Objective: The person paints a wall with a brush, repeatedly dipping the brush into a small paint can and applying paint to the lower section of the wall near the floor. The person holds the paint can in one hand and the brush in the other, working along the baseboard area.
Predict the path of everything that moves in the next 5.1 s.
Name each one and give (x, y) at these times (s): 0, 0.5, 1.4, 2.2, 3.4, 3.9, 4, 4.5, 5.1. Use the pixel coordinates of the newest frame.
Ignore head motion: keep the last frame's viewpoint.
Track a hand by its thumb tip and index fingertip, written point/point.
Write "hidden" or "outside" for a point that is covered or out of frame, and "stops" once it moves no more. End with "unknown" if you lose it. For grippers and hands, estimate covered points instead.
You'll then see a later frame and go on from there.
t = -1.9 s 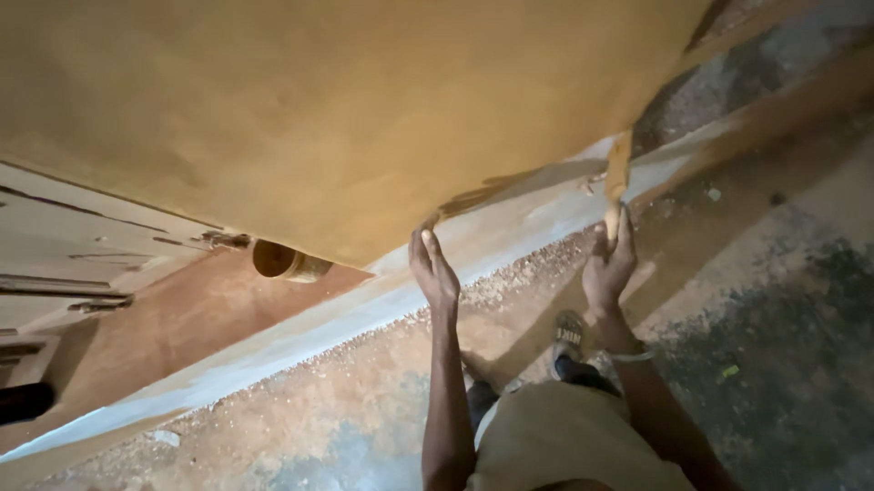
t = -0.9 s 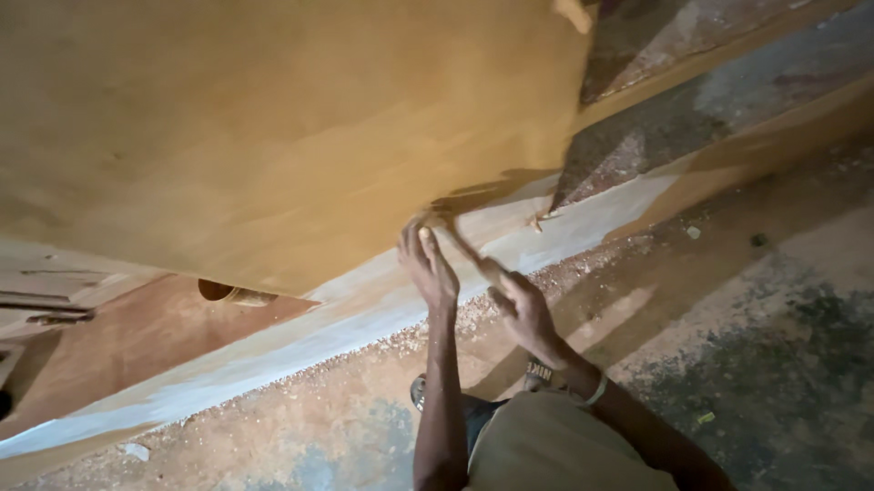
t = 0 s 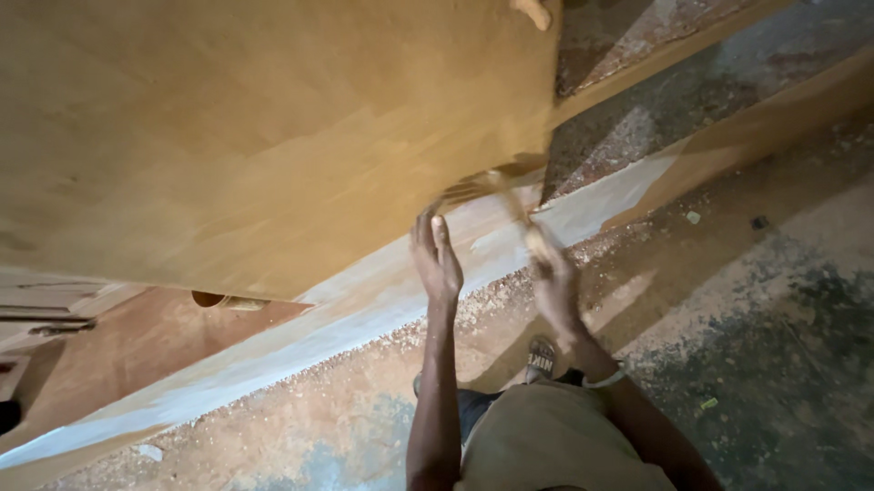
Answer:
paint brush coated in ochre paint: (520, 215) (470, 269) (513, 230) (549, 207) (496, 241) (594, 195) (545, 212) (579, 196) (534, 229)
left hand: (439, 219)/(440, 197) (431, 229)/(430, 208) (445, 211)/(441, 197) (430, 214)/(427, 204) (423, 231)/(428, 212) (448, 222)/(446, 210) (448, 221)/(445, 209) stops
right hand: (530, 253)/(538, 225) (478, 287)/(472, 261) (522, 265)/(528, 236) (554, 253)/(565, 225) (508, 272)/(501, 247) (583, 240)/(601, 213) (543, 257)/(556, 225) (574, 246)/(589, 219) (540, 265)/(547, 234)

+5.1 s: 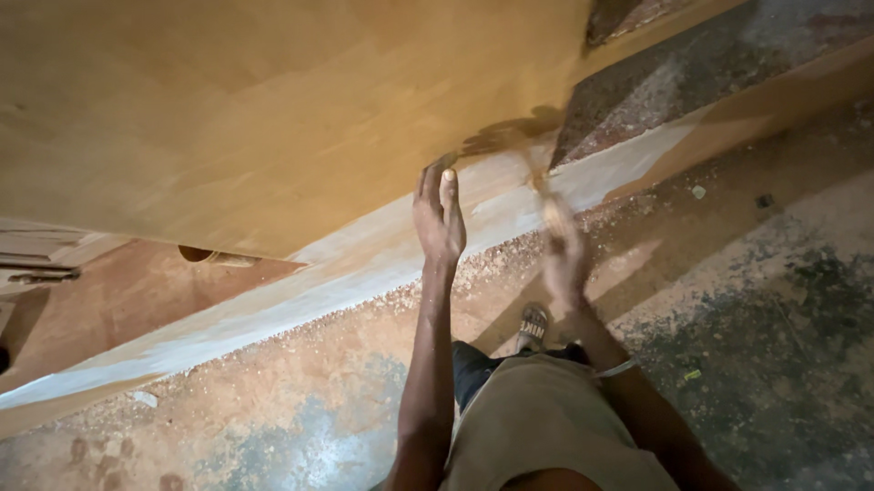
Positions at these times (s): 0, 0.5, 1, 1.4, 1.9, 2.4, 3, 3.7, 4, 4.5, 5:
paint brush coated in ochre paint: (542, 190) (488, 234) (521, 187) (595, 140) (456, 219) (440, 218) (475, 184) (406, 222) (271, 314) (332, 256) (274, 280)
left hand: (447, 171)/(451, 155) (454, 169)/(458, 149) (446, 170)/(444, 154) (442, 170)/(442, 153) (396, 189)/(395, 172) (347, 206)/(354, 190) (304, 222)/(315, 204) (221, 256)/(249, 237) (166, 280)/(200, 255) (142, 280)/(179, 255) (111, 291)/(157, 266)
right hand: (545, 227)/(555, 196) (494, 254)/(495, 225) (516, 228)/(526, 202) (586, 199)/(609, 171) (476, 253)/(474, 223) (448, 254)/(446, 226) (467, 237)/(488, 203) (392, 270)/(417, 241) (282, 337)/(281, 312) (314, 299)/(341, 270) (278, 320)/(293, 290)

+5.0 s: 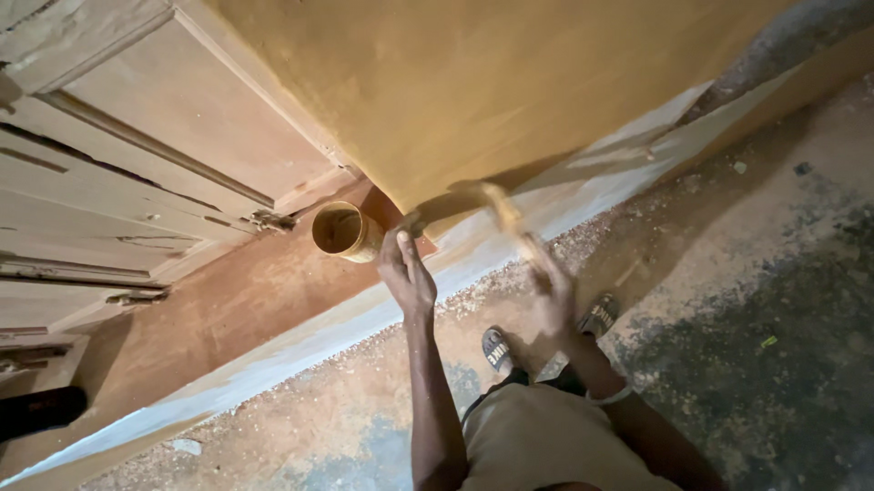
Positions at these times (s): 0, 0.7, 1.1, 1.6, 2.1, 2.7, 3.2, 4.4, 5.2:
paint brush coated in ochre paint: (515, 226) (478, 254) (541, 229) (577, 206) (525, 247) (689, 140) (819, 95) (662, 198) (562, 259)
left hand: (399, 233)/(412, 215) (369, 262)/(386, 247) (405, 252)/(412, 235) (436, 255)/(432, 234) (505, 240)/(493, 219) (608, 173)/(594, 151) (674, 138)/(659, 121) (692, 122)/(675, 101) (557, 212)/(546, 188)
right hand: (529, 265)/(532, 236) (497, 289)/(496, 262) (539, 263)/(545, 233) (579, 243)/(588, 224) (549, 267)/(548, 254) (693, 180)/(701, 154) (801, 142)/(817, 127) (671, 214)/(665, 199) (579, 278)/(574, 263)

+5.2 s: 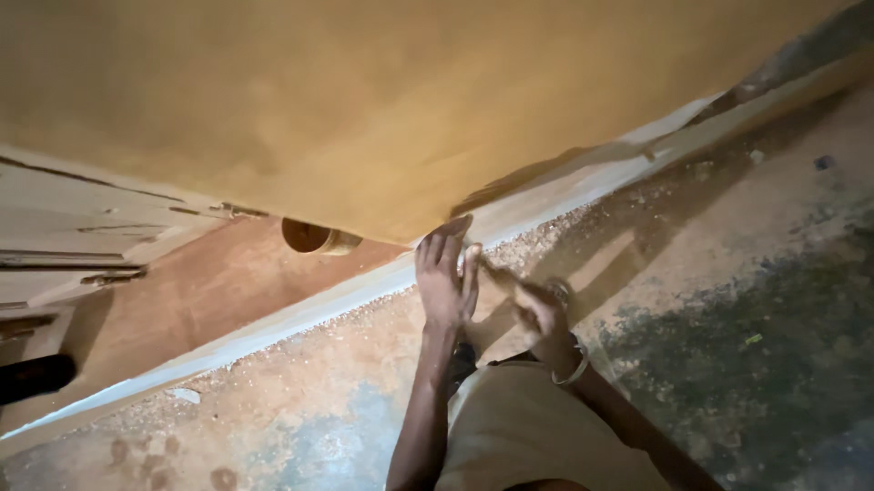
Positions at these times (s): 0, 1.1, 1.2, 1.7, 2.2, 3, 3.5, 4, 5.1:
paint brush coated in ochre paint: (501, 278) (446, 272) (499, 266) (340, 324) (237, 236) (230, 217) (214, 238) (224, 244) (226, 259)
left hand: (477, 246)/(469, 219) (310, 302)/(312, 278) (316, 302)/(318, 280) (241, 293)/(242, 283) (226, 247)/(223, 237) (210, 247)/(203, 237) (218, 251)/(211, 238) (234, 254)/(227, 243) (234, 249)/(229, 239)
right hand: (514, 299)/(513, 283) (457, 322)/(464, 299) (484, 317)/(495, 296) (372, 353)/(371, 324) (266, 257)/(251, 232) (238, 224)/(239, 212) (241, 257)/(213, 234) (248, 276)/(232, 251) (251, 290)/(237, 267)

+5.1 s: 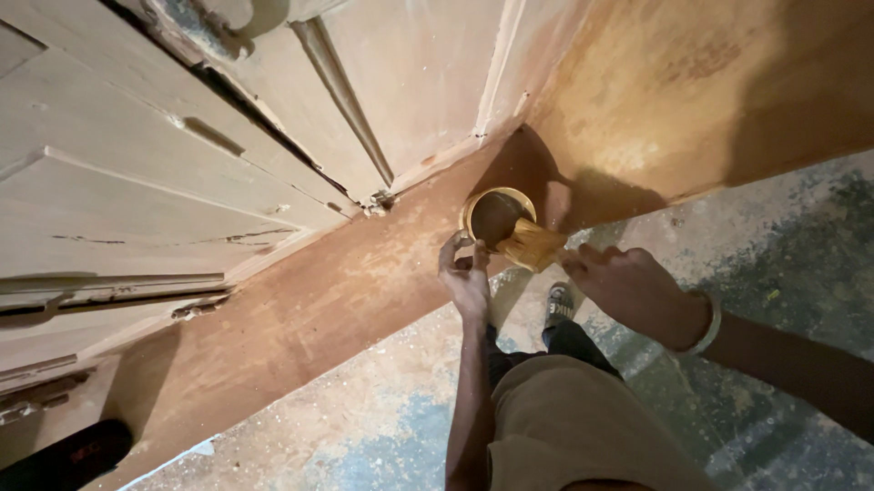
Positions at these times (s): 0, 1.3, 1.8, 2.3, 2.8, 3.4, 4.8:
paint brush coated in ochre paint: (545, 248) (553, 236) (561, 236) (543, 227) (542, 237) (532, 227) (538, 232)
right hand: (593, 280)/(571, 255) (592, 243)/(578, 234) (602, 246)/(580, 230) (594, 254)/(577, 222) (592, 267)/(572, 235) (583, 256)/(551, 230) (585, 257)/(574, 231)

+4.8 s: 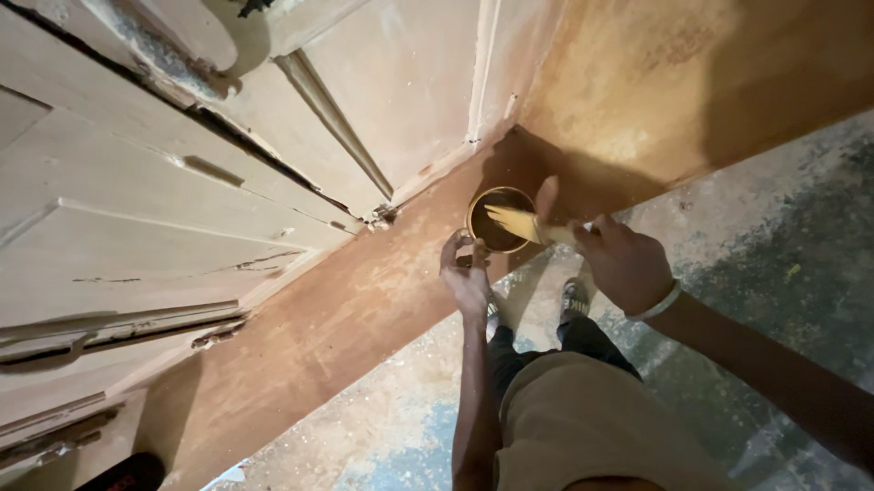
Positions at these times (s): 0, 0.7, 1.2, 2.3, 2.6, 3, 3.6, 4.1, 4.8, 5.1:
paint brush coated in ochre paint: (539, 229) (532, 230) (553, 241) (543, 232) (544, 238) (553, 251) (816, 181) outside outside outside
left hand: (479, 242)/(464, 231) (477, 240)/(462, 228) (468, 240)/(456, 230) (479, 241)/(471, 234) (480, 242)/(477, 236) (467, 248)/(451, 248) (754, 189)/(733, 181) (851, 129)/(837, 118) (859, 121)/(845, 107) (858, 120)/(844, 109)
right hand: (588, 251)/(575, 225) (587, 254)/(562, 229) (611, 270)/(577, 242) (578, 244)/(563, 239) (578, 249)/(572, 251) (588, 261)/(580, 259) (848, 204)/(855, 184) outside outside outside

